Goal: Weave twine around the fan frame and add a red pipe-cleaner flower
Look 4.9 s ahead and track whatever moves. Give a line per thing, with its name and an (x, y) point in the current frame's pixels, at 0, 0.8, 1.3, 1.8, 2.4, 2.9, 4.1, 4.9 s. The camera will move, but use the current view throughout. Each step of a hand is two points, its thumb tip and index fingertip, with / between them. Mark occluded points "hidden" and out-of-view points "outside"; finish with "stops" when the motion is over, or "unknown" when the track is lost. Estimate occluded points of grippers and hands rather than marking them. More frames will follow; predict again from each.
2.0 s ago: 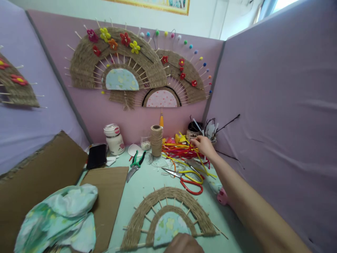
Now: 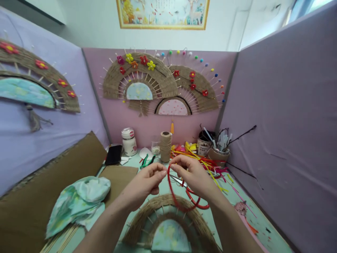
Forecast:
red pipe cleaner: (174, 197) (158, 177) (160, 183) (192, 216) (209, 215) (208, 189) (203, 191) (200, 194)
spool of jute twine: (166, 146) (166, 146) (166, 146) (166, 146) (166, 146) (166, 146) (165, 178) (107, 82)
left hand: (168, 170)/(168, 173) (159, 173)/(160, 183) (156, 180)/(156, 189) (173, 168)/(174, 169) (176, 160)/(176, 163) (158, 127)/(158, 129) (173, 173)/(170, 158) (113, 104)/(108, 71)
right hand: (172, 165)/(170, 168) (165, 172)/(165, 175) (172, 179)/(179, 188) (215, 198)/(217, 208) (231, 201)/(233, 211) (226, 182)/(228, 193) (222, 183)/(224, 194) (216, 186)/(218, 196)

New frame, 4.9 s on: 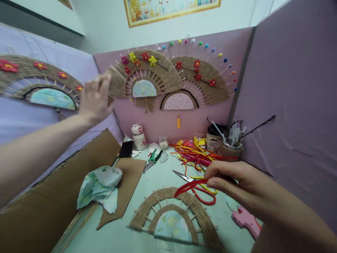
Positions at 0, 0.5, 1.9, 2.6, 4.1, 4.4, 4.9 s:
red pipe cleaner: (190, 186) (188, 179) (141, 191) (141, 194) (157, 181) (159, 181) (158, 185)
spool of jute twine: (112, 83) (146, 140) (143, 146) stops
left hand: (116, 103)/(108, 73) (145, 148)/(146, 134) (158, 158)/(159, 163) (159, 162)/(161, 171) (156, 154)/(158, 155) (159, 157)/(162, 160) (160, 162)/(161, 169)
right hand: (205, 179)/(209, 190) (200, 174)/(207, 187) (178, 158)/(177, 159) (164, 165)/(162, 169) (157, 167)/(159, 171) (161, 158)/(160, 160) (160, 160)/(157, 160)

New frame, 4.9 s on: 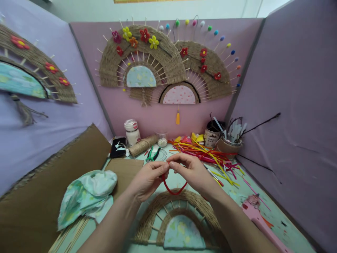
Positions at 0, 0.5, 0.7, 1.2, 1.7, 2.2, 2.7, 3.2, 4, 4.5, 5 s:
red pipe cleaner: (171, 193) (174, 189) (179, 198) (180, 198) (184, 217) (191, 197) (191, 205) (194, 205) (193, 203) (187, 192) (184, 226)
left hand: (170, 164)/(171, 172) (172, 168)/(172, 174) (172, 168)/(174, 171) (172, 167)/(169, 165) (175, 174)/(176, 175) (176, 174)/(175, 180) (178, 172)/(174, 179) (178, 174)/(175, 180) (174, 172)/(174, 176) (171, 168)/(172, 172) (168, 173)/(165, 180)
right hand: (170, 163)/(166, 162) (171, 163)/(168, 165) (171, 164)/(169, 165) (173, 162)/(171, 165) (173, 167)/(173, 173) (173, 167)/(173, 173) (174, 166)/(176, 173) (176, 168)/(177, 174) (176, 170)/(178, 172) (174, 162)/(178, 169) (201, 155)/(193, 157)

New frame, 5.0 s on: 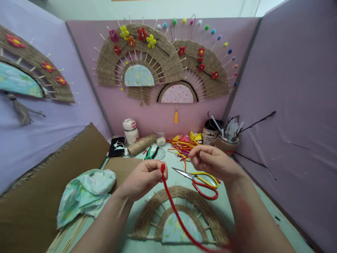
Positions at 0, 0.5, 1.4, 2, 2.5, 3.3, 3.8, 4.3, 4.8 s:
red pipe cleaner: (180, 221) (198, 225) (160, 217) (187, 219) (187, 216) (192, 198) (187, 201) (201, 194) (168, 165)
left hand: (165, 170)/(163, 178) (175, 177)/(174, 179) (169, 171)/(168, 176) (171, 166)/(169, 171) (169, 162)/(169, 163) (167, 164)/(165, 169) (165, 162)/(164, 164) (168, 161)/(165, 167) (166, 159)/(166, 164)
right hand: (198, 153)/(190, 155) (172, 173)/(172, 174) (173, 169)/(175, 171) (172, 156)/(173, 165) (167, 168)/(169, 172) (170, 166)/(171, 170) (165, 166)/(168, 169) (168, 168)/(169, 170) (168, 164)/(170, 164)

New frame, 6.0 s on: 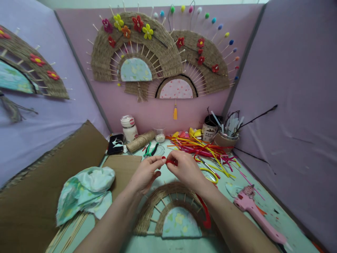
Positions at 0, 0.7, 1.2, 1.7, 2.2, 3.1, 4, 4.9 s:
red pipe cleaner: (201, 201) (183, 193) (194, 193) (187, 193) (187, 194) (168, 188) (156, 193) (144, 200)
right hand: (169, 162)/(169, 164) (168, 159)/(168, 167) (168, 161)/(168, 164) (169, 157)/(169, 161) (169, 157)/(168, 159) (169, 154)/(168, 159) (169, 154)/(167, 156) (169, 160)/(168, 161)

